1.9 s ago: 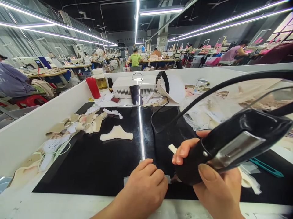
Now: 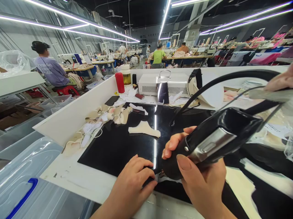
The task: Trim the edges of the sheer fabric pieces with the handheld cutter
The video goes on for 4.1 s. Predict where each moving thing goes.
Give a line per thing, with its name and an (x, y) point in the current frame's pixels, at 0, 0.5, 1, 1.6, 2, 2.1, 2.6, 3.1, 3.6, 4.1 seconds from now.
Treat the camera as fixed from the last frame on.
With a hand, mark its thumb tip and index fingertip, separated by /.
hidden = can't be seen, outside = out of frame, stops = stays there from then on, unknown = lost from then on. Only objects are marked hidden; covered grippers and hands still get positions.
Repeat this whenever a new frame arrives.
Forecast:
black handheld electric cutter: (212, 143) (213, 143) (208, 143) (213, 146) (205, 147) (205, 146) (242, 133) (226, 132) (226, 138) (229, 149)
sheer fabric piece: (163, 178) (160, 177) (162, 180) (158, 179) (158, 180) (159, 180) (172, 176) (174, 176) (175, 179) (166, 183)
left hand: (153, 180)/(156, 182) (153, 186)/(157, 181) (153, 189)/(158, 182) (150, 186)/(154, 182) (151, 185)/(155, 179) (152, 186)/(156, 181) (159, 177)/(168, 163) (165, 191)/(175, 166) (165, 196)/(176, 167) (164, 196)/(177, 167)
right hand: (176, 151)/(187, 135) (175, 152)/(186, 137) (174, 154)/(183, 135) (176, 155)/(185, 137) (171, 155)/(179, 140) (175, 154)/(182, 138) (201, 135)/(213, 125) (190, 137)/(200, 126) (191, 143)/(200, 131) (189, 154)/(193, 137)

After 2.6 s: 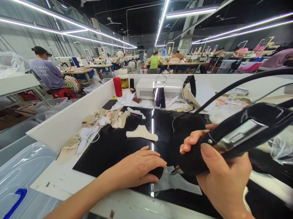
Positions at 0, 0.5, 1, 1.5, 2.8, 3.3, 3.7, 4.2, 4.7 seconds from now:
black handheld electric cutter: (233, 138) (220, 137) (220, 143) (223, 154) (222, 140) (221, 139) (231, 147) (244, 156) (246, 163)
sheer fabric piece: (170, 181) (172, 181) (173, 184) (164, 189) (162, 177) (161, 181) stops
left hand: (158, 183)/(167, 168) (164, 198)/(173, 171) (164, 203)/(174, 172) (162, 203)/(175, 172) (169, 198)/(172, 169) (169, 204)/(174, 169) (170, 203)/(174, 168) (170, 203)/(173, 170) (171, 204)/(174, 171)
right hand: (197, 140)/(208, 130) (187, 141)/(196, 131) (188, 148)/(196, 136) (187, 159)/(190, 142) (189, 142)/(200, 139) (191, 142)/(200, 133) (197, 148)/(203, 137) (204, 160)/(208, 144) (204, 162)/(208, 148)

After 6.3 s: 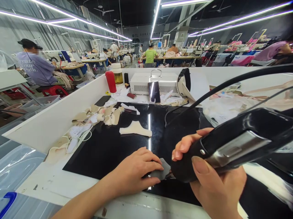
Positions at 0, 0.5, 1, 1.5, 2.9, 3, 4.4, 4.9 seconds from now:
black handheld electric cutter: (231, 146) (228, 135) (219, 143) (214, 150) (259, 139) (258, 138) (247, 123) (247, 123)
sheer fabric piece: (163, 170) (162, 166) (159, 165) (156, 167) (165, 169) (166, 169) (140, 149) (132, 127)
left hand: (160, 182)/(166, 173) (156, 185)/(164, 174) (156, 185)/(164, 174) (158, 189)/(163, 177) (161, 197)/(169, 175) (161, 197)/(169, 176) (141, 141)/(139, 138) (133, 120)/(131, 117)
right hand: (190, 151)/(199, 136) (191, 139)/(203, 129) (184, 146)/(192, 134) (179, 155)/(185, 140) (211, 137)/(227, 129) (210, 137)/(225, 128) (151, 142)/(149, 148) (139, 126)/(139, 128)

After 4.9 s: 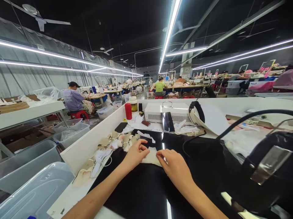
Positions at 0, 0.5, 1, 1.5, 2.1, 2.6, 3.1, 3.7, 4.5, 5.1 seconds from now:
sheer fabric piece: outside outside outside outside outside outside outside outside outside (184, 215)
left hand: (152, 148)/(148, 144) (152, 155)/(150, 148) (150, 158)/(152, 153) outside outside outside outside outside (176, 205)/(170, 203) (176, 187)/(176, 187)
right hand: (158, 156)/(158, 158) (155, 158)/(157, 158) outside outside outside/(269, 216) outside outside outside outside outside

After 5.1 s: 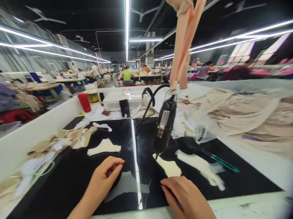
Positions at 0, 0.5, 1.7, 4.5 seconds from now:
sheer fabric piece: (214, 167) (214, 167) (188, 158) (219, 166)
left hand: (123, 166)/(125, 165) (123, 168)/(123, 165) (123, 169)/(123, 166) (167, 189)/(177, 193)
right hand: (169, 186)/(163, 183) (192, 162)/(189, 159) (196, 159)/(192, 162) (219, 153)/(215, 167)

